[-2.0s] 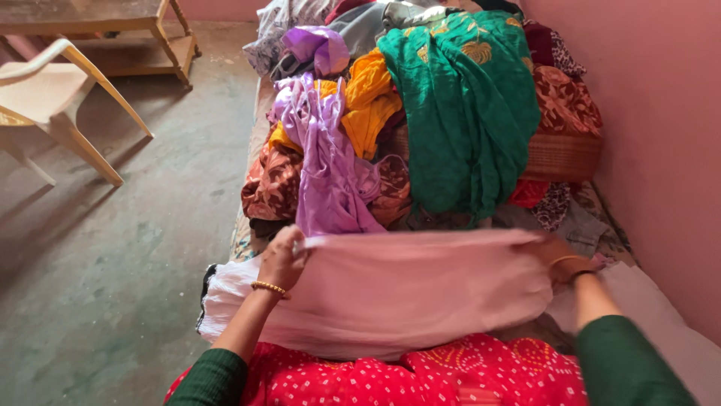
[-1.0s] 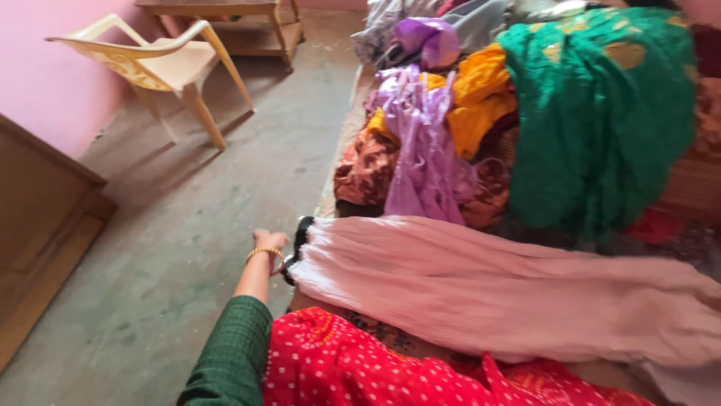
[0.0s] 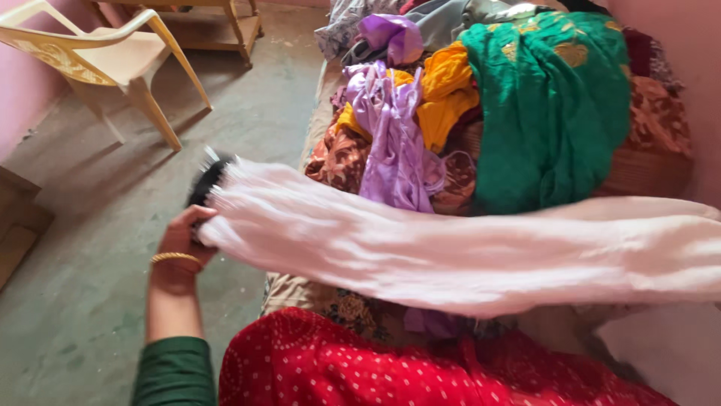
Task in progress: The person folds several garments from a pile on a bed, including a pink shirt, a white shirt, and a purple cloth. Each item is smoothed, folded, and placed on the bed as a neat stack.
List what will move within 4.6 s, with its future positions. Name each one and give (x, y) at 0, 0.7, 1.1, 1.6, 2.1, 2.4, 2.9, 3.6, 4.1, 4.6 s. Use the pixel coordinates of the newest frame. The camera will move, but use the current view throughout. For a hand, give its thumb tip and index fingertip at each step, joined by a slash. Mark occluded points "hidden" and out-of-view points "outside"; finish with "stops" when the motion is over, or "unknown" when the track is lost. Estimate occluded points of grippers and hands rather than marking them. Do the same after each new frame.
pale pink garment with black trim: (462, 254) (479, 300) (521, 326) outside (623, 269) (499, 290) (486, 305) (508, 321) (503, 312) (479, 317)
left hand: (215, 212)/(220, 210) (268, 221)/(275, 174) (529, 291)/(514, 242) (529, 319)/(510, 264) (408, 258)/(454, 262) (386, 256)/(405, 273) (416, 306)/(416, 278) (447, 246)/(450, 248) (455, 288)/(452, 254) (475, 291)/(516, 275)
right hand: (650, 270)/(638, 270) (665, 233)/(645, 230) (559, 234)/(546, 203) (605, 238)/(584, 194) outside/(703, 99) (598, 238)/(597, 226) (550, 282)/(564, 289) (568, 282)/(574, 255) (444, 368)/(448, 314) (490, 323)/(495, 311)

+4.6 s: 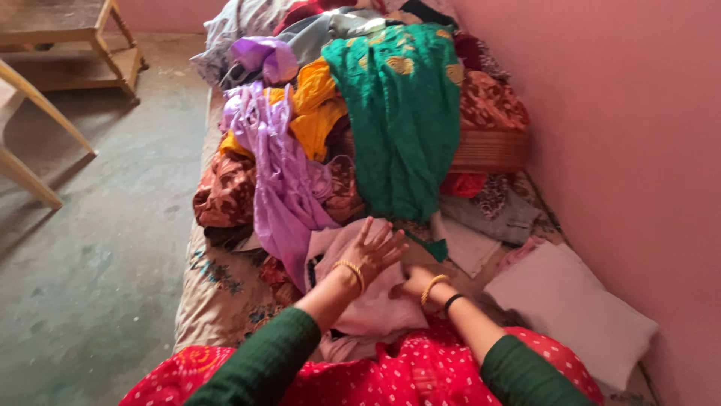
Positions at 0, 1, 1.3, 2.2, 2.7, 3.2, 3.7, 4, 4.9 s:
pale pink garment with black trim: (366, 293) (715, 224) (627, 296) (654, 308) (567, 306) stops
purple satin blouse: (279, 169) (279, 169) (279, 169) (279, 169) (298, 201) (283, 203) (291, 231) (296, 240) (319, 252)
left hand: (372, 271)/(402, 248) (570, 249)/(587, 235) (526, 324)/(532, 316) (496, 326)/(517, 305) (347, 300)/(353, 277) (345, 341)/(349, 334) (250, 227)/(245, 236) (283, 235)/(280, 235) (199, 209)/(185, 205)
right hand: (392, 296)/(398, 284) (695, 284)/(696, 264) (604, 368)/(601, 351) (543, 301)/(571, 271) (475, 246)/(486, 229) (309, 215)/(308, 195) (368, 336)/(351, 333) (412, 326)/(385, 319) (405, 290)/(396, 273)

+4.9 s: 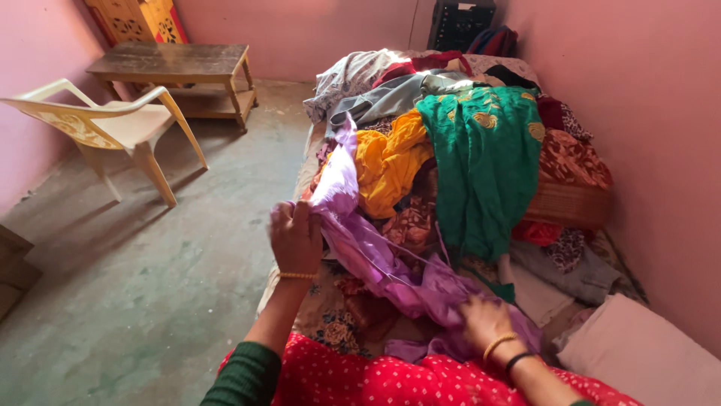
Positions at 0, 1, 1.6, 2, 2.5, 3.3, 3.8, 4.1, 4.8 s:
purple satin blouse: (394, 271) (411, 283) (416, 282) (422, 246) (443, 284) (432, 260) (442, 286) (454, 279) (484, 242)
left hand: (316, 214)/(307, 210) (346, 280)/(335, 279) (372, 247)/(373, 238) (294, 201)/(303, 198) (436, 231)/(429, 225) (421, 229)/(409, 220) (427, 237)/(427, 237) (453, 263)/(424, 242) (420, 318)/(424, 315)
right hand: (467, 323)/(459, 306) (503, 295)/(494, 290) (469, 267)/(463, 261) (566, 212)/(547, 208) (453, 221)/(451, 210) (438, 205)/(448, 196) (458, 230)/(433, 219) (484, 258)/(474, 237) (561, 114)/(578, 98)

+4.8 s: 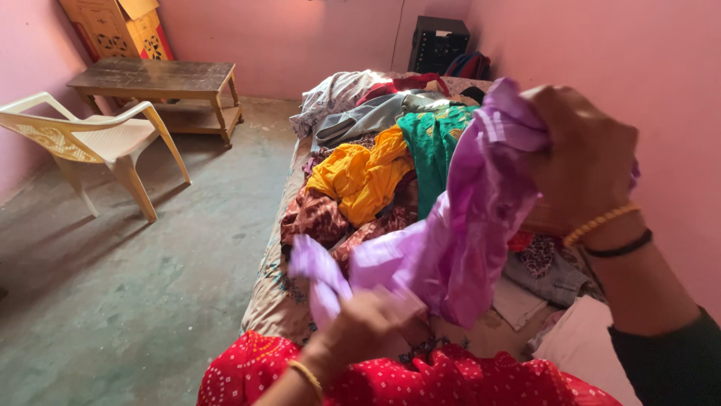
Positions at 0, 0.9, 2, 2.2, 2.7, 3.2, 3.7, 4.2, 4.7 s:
purple satin blouse: (456, 231) (497, 185) (377, 269) (368, 274) (406, 328) (469, 353) (250, 342) (358, 258) (351, 277)
left hand: (404, 310)/(407, 306) (314, 242)/(308, 245) (220, 220)/(224, 217) (178, 225)/(179, 221) (385, 256)/(398, 250) (367, 328)/(365, 327) (83, 272)/(74, 258) (142, 184)/(142, 177) (145, 177)/(150, 173)
right hand: (514, 120)/(526, 107) (581, 157)/(593, 130) (494, 225)/(489, 228) (498, 237)/(490, 238) (449, 350)/(434, 349) (520, 341)/(504, 331) (324, 320)/(307, 306) (483, 258)/(475, 256) (534, 277)/(517, 257)

